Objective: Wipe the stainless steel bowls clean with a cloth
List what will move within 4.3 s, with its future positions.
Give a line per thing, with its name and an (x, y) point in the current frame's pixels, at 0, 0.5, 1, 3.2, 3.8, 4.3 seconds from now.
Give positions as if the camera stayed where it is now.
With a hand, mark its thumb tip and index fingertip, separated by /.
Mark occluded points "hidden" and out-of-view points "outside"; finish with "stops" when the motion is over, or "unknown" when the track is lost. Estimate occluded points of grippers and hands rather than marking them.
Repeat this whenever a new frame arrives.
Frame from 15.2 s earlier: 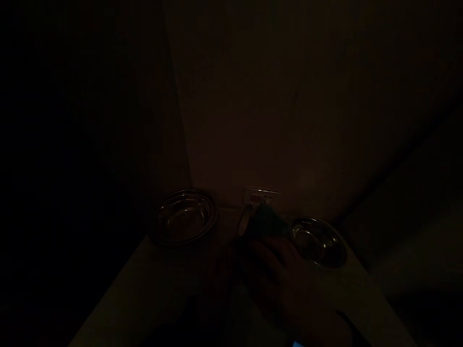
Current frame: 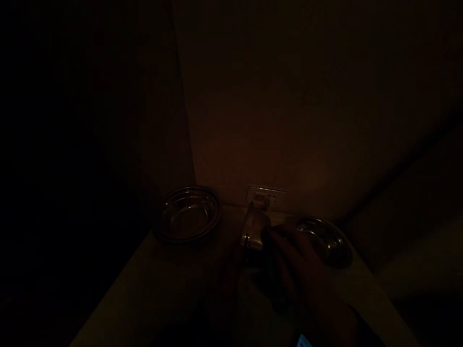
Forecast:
stainless steel bowl: (255, 234) (253, 235) (256, 235) (267, 237) (267, 235) hidden
dark green cloth: (269, 268) (266, 259) (265, 246) (267, 263) stops
left hand: (242, 248)/(246, 237) (240, 244)/(247, 235) (246, 250)/(250, 240) (255, 259)/(260, 247) (249, 256)/(255, 245) unknown
right hand: (275, 256)/(265, 232) (274, 256)/(263, 232) (268, 260)/(256, 239) (277, 259)/(264, 239) (266, 268)/(254, 250) (276, 258)/(268, 237)

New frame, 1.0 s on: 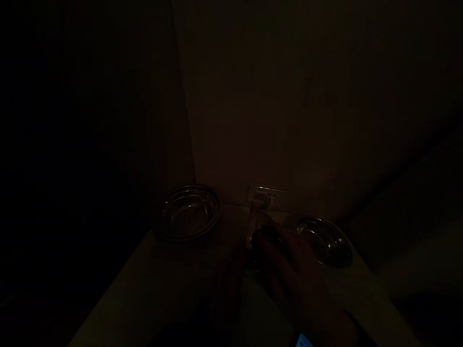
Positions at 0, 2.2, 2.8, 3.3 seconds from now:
stainless steel bowl: (257, 234) (267, 236) (268, 235) hidden
dark green cloth: (265, 246) (269, 262) stops
left hand: (247, 250)/(251, 239) (256, 258)/(261, 247) (250, 256)/(256, 244) unknown
right hand: (269, 259)/(257, 238) (278, 259)/(265, 238) (267, 267)/(255, 250) (277, 258)/(269, 236)

